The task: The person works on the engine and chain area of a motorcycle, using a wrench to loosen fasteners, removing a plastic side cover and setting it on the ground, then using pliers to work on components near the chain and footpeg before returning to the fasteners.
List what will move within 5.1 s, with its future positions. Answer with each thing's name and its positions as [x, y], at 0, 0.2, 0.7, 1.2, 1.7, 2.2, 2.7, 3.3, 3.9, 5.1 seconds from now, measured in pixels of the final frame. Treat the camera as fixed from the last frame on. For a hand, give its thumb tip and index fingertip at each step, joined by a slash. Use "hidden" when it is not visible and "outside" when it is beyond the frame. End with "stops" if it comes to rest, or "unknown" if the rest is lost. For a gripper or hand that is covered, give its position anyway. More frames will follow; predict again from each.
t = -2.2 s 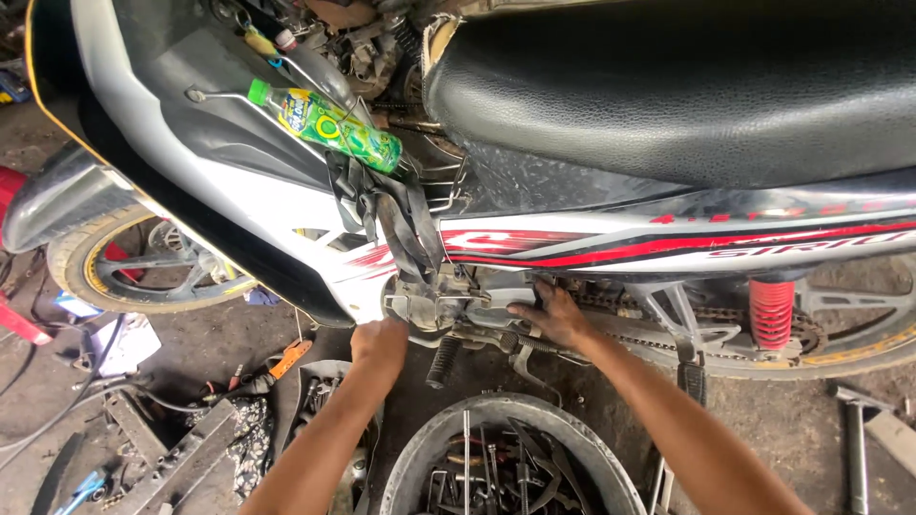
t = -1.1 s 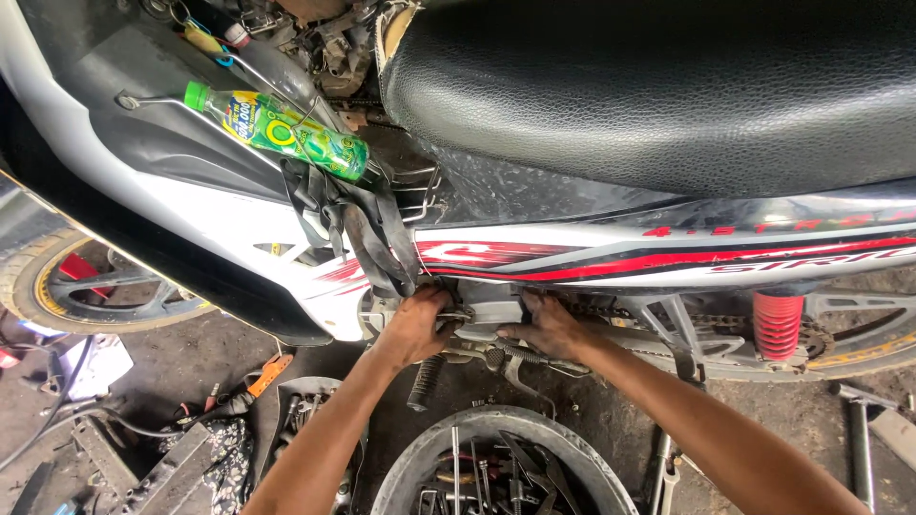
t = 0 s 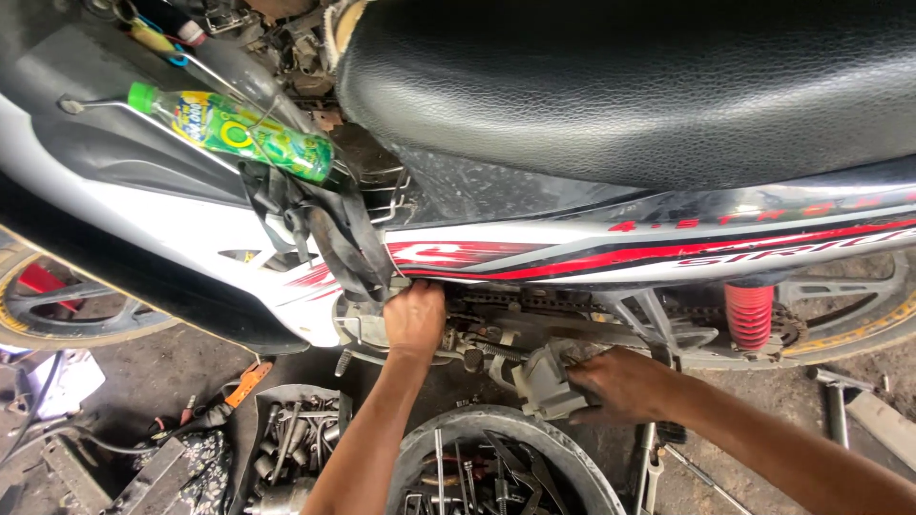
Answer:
silver-grey sprocket side cover: [550, 382] [564, 383] [593, 392] [606, 396] [614, 385] [647, 379] [794, 455] outside outside outside
left hand: [429, 297]/[432, 299] [429, 300]/[431, 304] [429, 297]/[430, 302] [431, 300]/[432, 300] [446, 307]/[442, 290] [501, 402]/[504, 389] [489, 402]/[482, 380] [491, 418]/[483, 380] stops
right hand: [570, 423]/[571, 376] [565, 424]/[567, 374] [562, 424]/[567, 372] [563, 422]/[569, 370] [563, 424]/[568, 369] [569, 443]/[569, 393] outside/[634, 505] [848, 470]/[839, 470] [861, 471]/[821, 463] [834, 459]/[807, 456]

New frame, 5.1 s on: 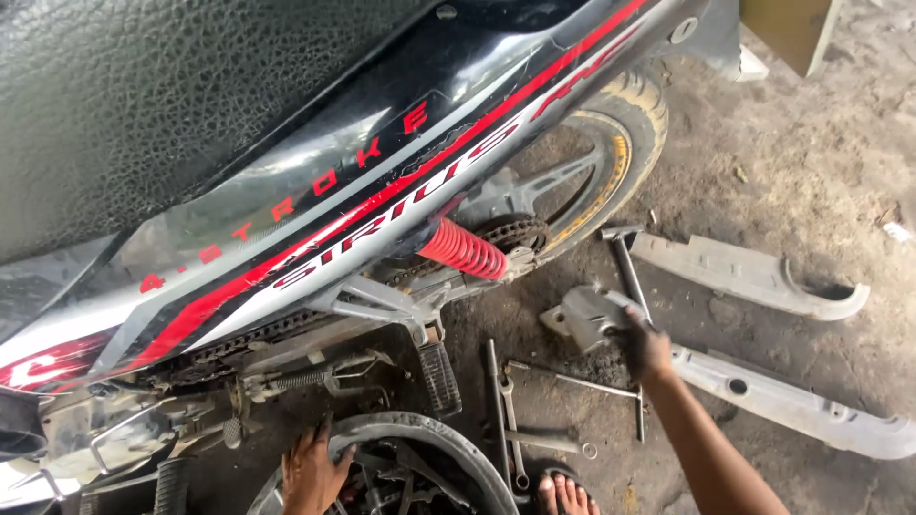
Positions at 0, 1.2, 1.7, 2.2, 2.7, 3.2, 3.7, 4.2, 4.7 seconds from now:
silver-grey sprocket side cover: [590, 318] hidden hidden hidden [682, 442] stops
left hand: [352, 447]/[325, 420] [321, 486]/[315, 479] outside outside outside outside outside outside outside
right hand: [631, 308]/[620, 313] [572, 414]/[561, 399] [545, 423]/[543, 407] [529, 428]/[523, 414] [492, 441]/[482, 427] [399, 474]/[409, 469] [395, 464]/[404, 454] outside outside

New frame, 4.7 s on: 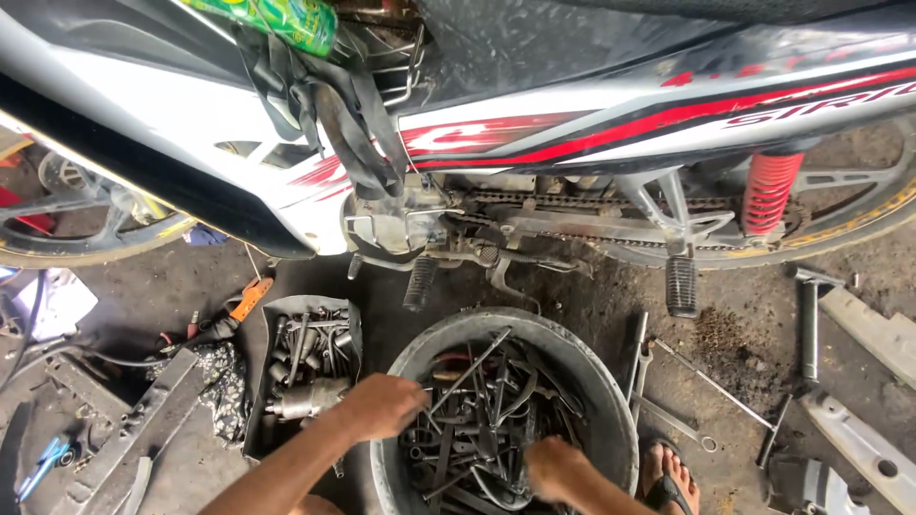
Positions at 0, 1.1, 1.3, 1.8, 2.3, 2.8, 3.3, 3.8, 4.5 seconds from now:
dark metal circlip pliers: [532, 455] [457, 291] [464, 318] [470, 316] [460, 315] [461, 307] [448, 287] [452, 265] [454, 263]
left hand: [409, 413]/[424, 402] [466, 271]/[453, 262] [469, 294]/[453, 268] [474, 298]/[460, 274] [472, 295]/[459, 271] [469, 287]/[453, 270] [464, 258]/[454, 253] [460, 251]/[452, 243] [457, 245]/[455, 247]
right hand: [541, 478]/[544, 475] [459, 305]/[454, 311] [476, 316]/[467, 318] [579, 286]/[613, 248] [590, 274]/[627, 237] [599, 272]/[617, 265] [462, 294]/[435, 314] [466, 272]/[446, 274] [467, 274]/[447, 271]

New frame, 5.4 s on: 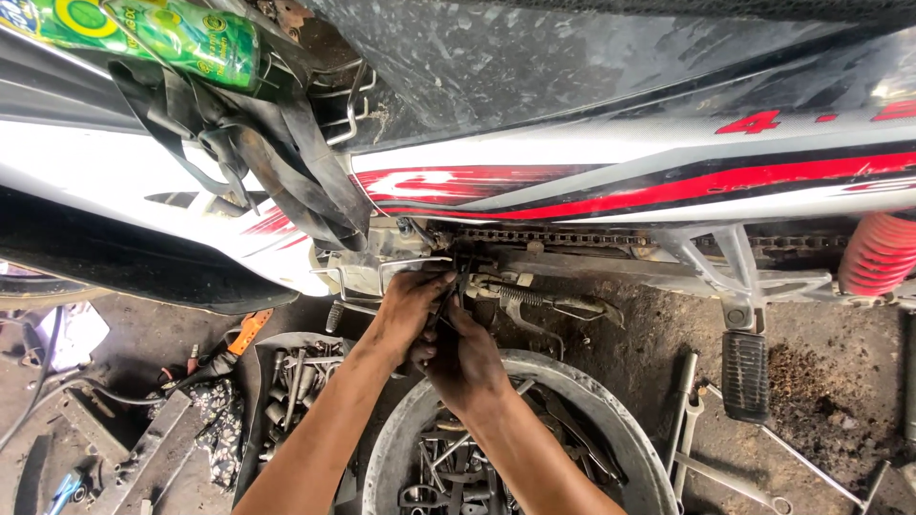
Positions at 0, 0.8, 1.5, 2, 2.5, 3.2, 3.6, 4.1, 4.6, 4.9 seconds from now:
dark metal circlip pliers: [449, 306] [462, 295] [460, 297] [444, 293] [456, 288] [468, 292] [471, 297] [465, 300] [461, 298] [459, 292]
left hand: [452, 275]/[453, 292] [447, 289]/[447, 274] [450, 295]/[447, 275] [423, 292]/[430, 272] [435, 309]/[442, 285] [459, 307]/[441, 266] [450, 305]/[444, 263] [442, 300]/[438, 261] [438, 297]/[438, 258] [437, 299]/[435, 268]
right hand: [454, 300]/[436, 301] [455, 297]/[449, 292] [448, 316]/[436, 317] [425, 301]/[415, 291] [442, 297]/[428, 302] [468, 308]/[458, 306] [460, 308]/[456, 310] [456, 312]/[443, 324] [452, 305]/[440, 298] [447, 303]/[435, 301]

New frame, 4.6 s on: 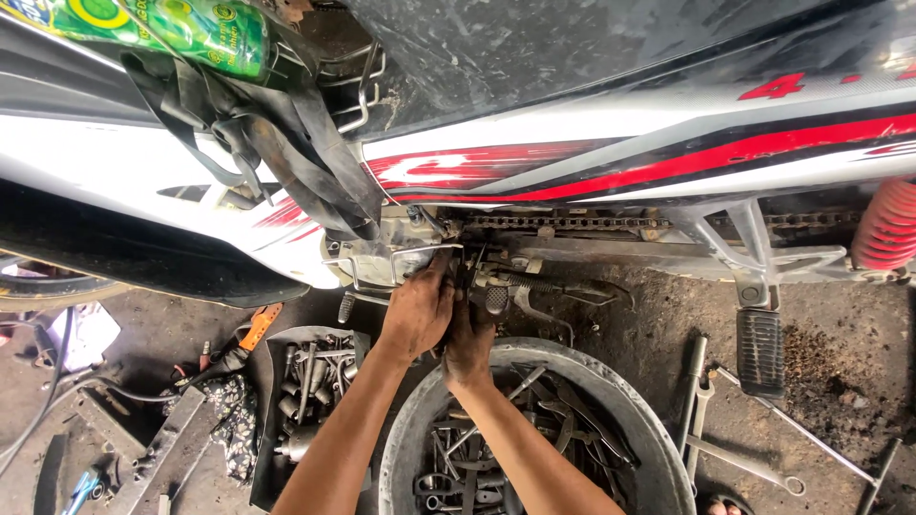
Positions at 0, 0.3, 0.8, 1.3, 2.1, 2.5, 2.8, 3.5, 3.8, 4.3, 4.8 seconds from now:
dark metal circlip pliers: [469, 286] [467, 281] [466, 276] [464, 279] [463, 277] [463, 278] [467, 274] [469, 289] [466, 302] [503, 345] [501, 349]
left hand: [446, 286]/[446, 247] [446, 288]/[443, 257] [443, 283]/[443, 250] [442, 282]/[445, 252] [444, 282]/[444, 252] [445, 274]/[443, 251] [449, 272]/[447, 250] [453, 293]/[452, 256] [455, 303]/[453, 252] [471, 320]/[477, 298] [460, 327]/[477, 298]
right hand: [461, 293]/[449, 288] [456, 292]/[444, 290] [461, 284]/[458, 288] [453, 293]/[440, 305] [450, 288]/[440, 309] [449, 286]/[436, 280] [460, 283]/[446, 286] [469, 270]/[462, 289] [459, 305]/[457, 327] [494, 361]/[489, 368] [497, 367]/[493, 373]

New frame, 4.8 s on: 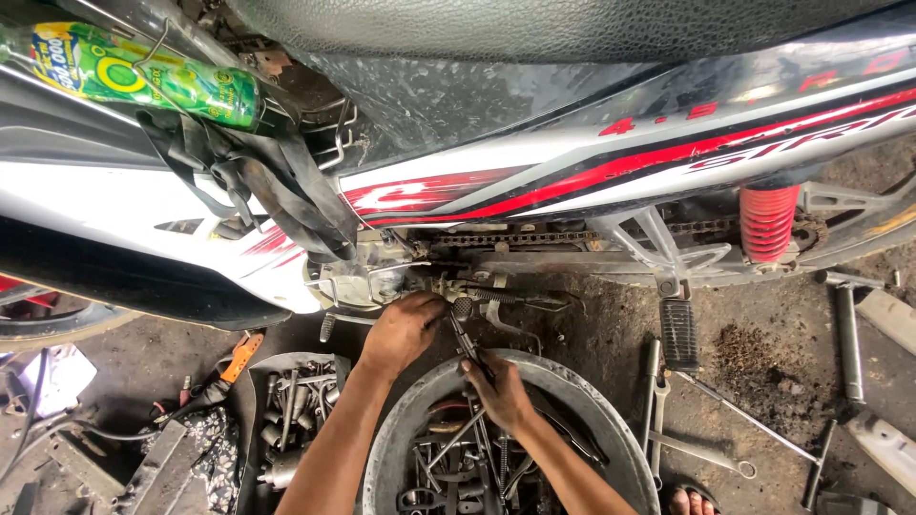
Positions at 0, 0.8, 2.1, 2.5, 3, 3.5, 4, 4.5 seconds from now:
dark metal circlip pliers: [468, 348] [464, 350] [511, 376] hidden hidden hidden hidden hidden
red-handled pliers: [448, 416] [448, 416] [448, 416] [441, 390] [445, 397] [518, 438] [606, 382] [620, 337]
left hand: [430, 329]/[443, 302] [444, 344]/[452, 330] [252, 364]/[250, 346] [277, 439]/[281, 426] [451, 466]/[431, 422] [508, 408]/[493, 400] [513, 441]/[505, 433] [436, 386]/[427, 364]
right hand: [465, 363]/[463, 370] [465, 335]/[455, 331] [500, 365]/[504, 356] [449, 410]/[440, 395] [466, 369]/[465, 369] [517, 453]/[520, 432] [594, 387]/[586, 376] [610, 325]/[593, 328]

